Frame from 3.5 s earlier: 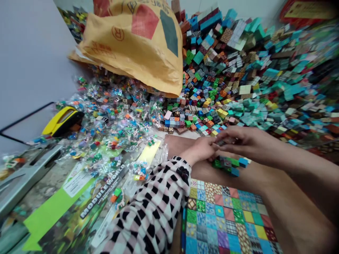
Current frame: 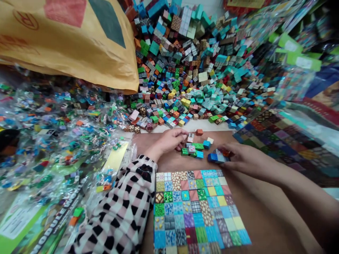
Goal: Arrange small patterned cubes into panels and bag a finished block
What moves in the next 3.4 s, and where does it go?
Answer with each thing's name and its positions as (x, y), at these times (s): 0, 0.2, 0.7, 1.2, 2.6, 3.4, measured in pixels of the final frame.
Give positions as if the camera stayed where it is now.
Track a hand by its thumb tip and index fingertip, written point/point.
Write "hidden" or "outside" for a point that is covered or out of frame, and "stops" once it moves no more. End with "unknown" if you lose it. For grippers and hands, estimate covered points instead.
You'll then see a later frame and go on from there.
blue and grey cube bunch: (217, 156) (211, 153) (206, 151) (205, 152) (203, 153) (203, 153)
dark red patterned cube: hidden hidden hidden hidden (147, 123) (157, 113)
right hand: (222, 162)/(213, 152) (216, 159)/(208, 150) (210, 156)/(204, 146) (209, 153)/(203, 141) (150, 125)/(147, 121) (158, 117)/(155, 113)

